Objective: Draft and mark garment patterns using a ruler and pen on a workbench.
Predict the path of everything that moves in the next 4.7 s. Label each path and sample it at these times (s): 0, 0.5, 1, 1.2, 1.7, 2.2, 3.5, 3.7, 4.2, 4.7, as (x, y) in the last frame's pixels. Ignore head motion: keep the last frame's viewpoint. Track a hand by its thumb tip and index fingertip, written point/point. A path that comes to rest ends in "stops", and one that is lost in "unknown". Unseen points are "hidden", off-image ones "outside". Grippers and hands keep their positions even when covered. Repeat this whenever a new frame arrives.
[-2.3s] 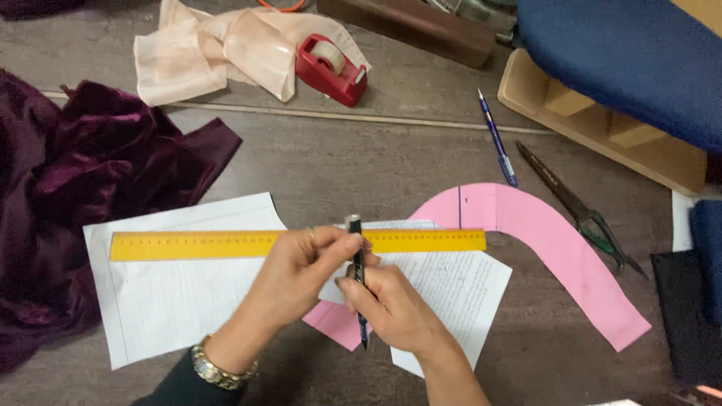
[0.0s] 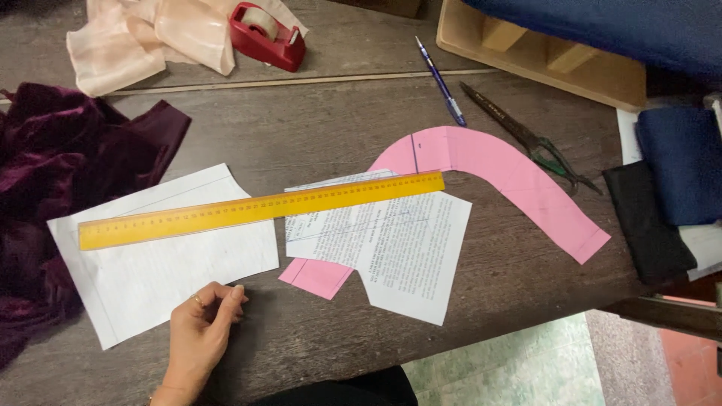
yellow ruler: (266, 208) (266, 208) (223, 221) (220, 219) (228, 215) (223, 217) (229, 225) stops
black pen: hidden hidden (491, 231) (430, 227) (406, 222) (402, 221) (408, 219) stops
left hand: (237, 289)/(240, 306) (230, 253)/(224, 259) (246, 238)/(240, 211) (245, 244)/(241, 217) (249, 238)/(244, 218) (247, 237)/(239, 216) (250, 234)/(242, 216) stops

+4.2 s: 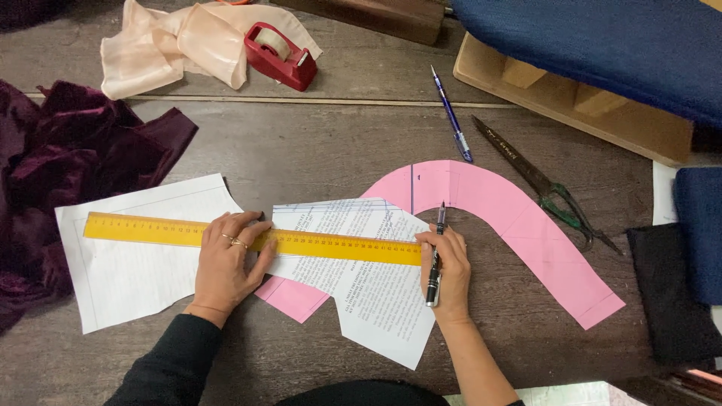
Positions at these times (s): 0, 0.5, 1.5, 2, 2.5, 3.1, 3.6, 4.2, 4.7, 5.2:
yellow ruler: (254, 239) (253, 239) (254, 239) (255, 242) (251, 246) (194, 208) (196, 214) stops
black pen: (437, 255) (436, 254) (436, 254) (436, 254) (443, 253) (453, 243) (442, 239) (407, 241) (366, 232) (364, 231)
printed white paper pattern piece: (368, 274) (368, 274) (368, 274) (368, 274) (368, 274) (368, 274) (359, 281) stops
left hand: (273, 243)/(269, 226) (273, 242)/(268, 227) (279, 248)/(265, 228) (288, 257)/(268, 230) (286, 244)/(270, 241) (214, 180)/(201, 190) (268, 218)/(261, 208) (279, 246)/(280, 227) (276, 251)/(283, 231) (273, 252)/(281, 230)
right hand: (427, 240)/(419, 241) (427, 241)/(419, 242) (427, 241)/(419, 242) (427, 241)/(419, 242) (431, 239)/(422, 238) (443, 228)/(433, 220) (429, 224)/(421, 209) (384, 231)/(377, 214) (334, 226)/(334, 222) (333, 224)/(332, 221)

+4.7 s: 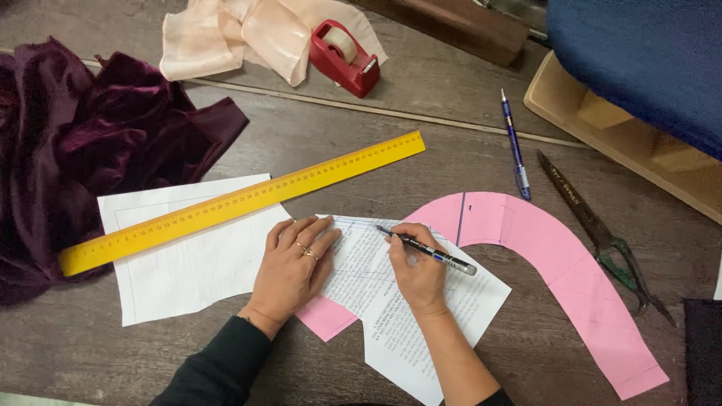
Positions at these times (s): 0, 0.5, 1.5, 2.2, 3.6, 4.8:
black pen: (426, 249) (424, 249) (440, 255) (512, 283) (479, 307) (473, 291)
printed white paper pattern piece: (404, 298) (404, 298) (404, 298) (422, 310) (376, 232) (289, 246)
left hand: (329, 253)/(340, 234) (326, 253)/(337, 233) (328, 255)/(330, 224) (356, 237)/(356, 230) (347, 311)/(347, 288) (235, 293)/(242, 283)
right hand: (393, 237)/(393, 233) (393, 236)/(392, 232) (415, 239)/(411, 232) (474, 278)/(495, 250) (452, 271)/(459, 263) (455, 273)/(450, 263)

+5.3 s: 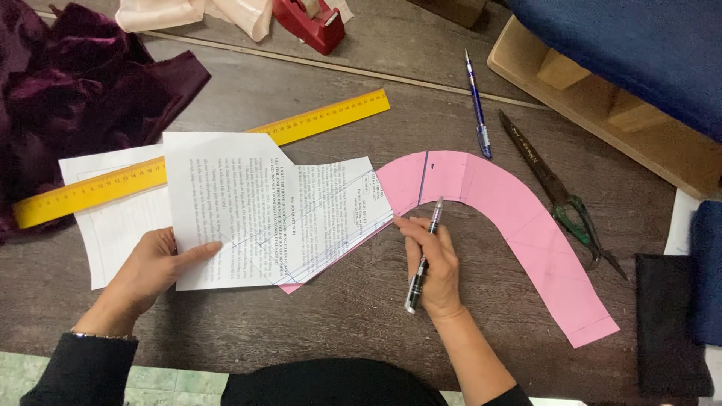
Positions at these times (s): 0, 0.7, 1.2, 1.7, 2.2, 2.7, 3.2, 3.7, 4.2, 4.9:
black pen: (425, 255) (410, 260) stops
printed white paper pattern piece: (269, 212) (273, 222) (271, 228) stops
left hand: (217, 248)/(225, 237) (219, 258)/(227, 249) (222, 265)/(230, 257) stops
right hand: (407, 237)/(401, 224) (393, 242)/(390, 232) stops

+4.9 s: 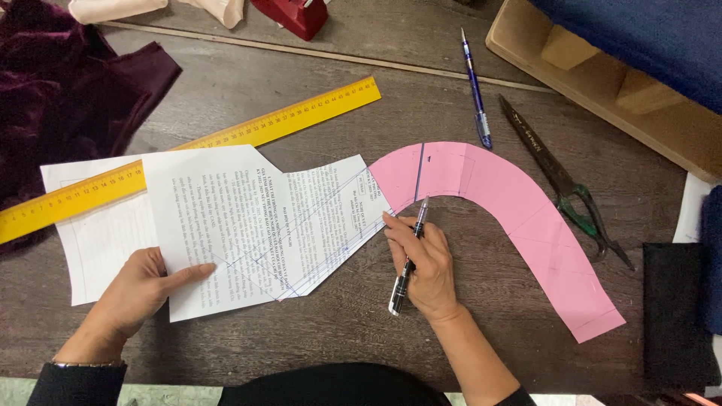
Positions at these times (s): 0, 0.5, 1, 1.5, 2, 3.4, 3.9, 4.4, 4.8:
printed white paper pattern piece: (258, 229) (259, 229) (258, 229) (258, 229) (259, 230) (274, 230) stops
left hand: (210, 271)/(220, 260) (210, 272)/(221, 261) (209, 272)/(220, 263) (210, 272)/(220, 262) (210, 272)/(220, 263) outside unknown

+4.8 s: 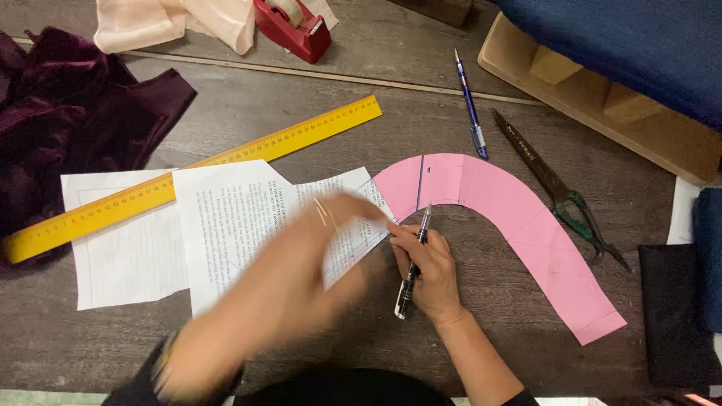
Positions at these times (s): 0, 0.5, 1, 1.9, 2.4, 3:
left hand: (383, 259)/(382, 211) (343, 200)/(329, 168) (347, 199)/(326, 183) (350, 190)/(331, 182) (347, 193)/(327, 185) (343, 184)/(328, 184)

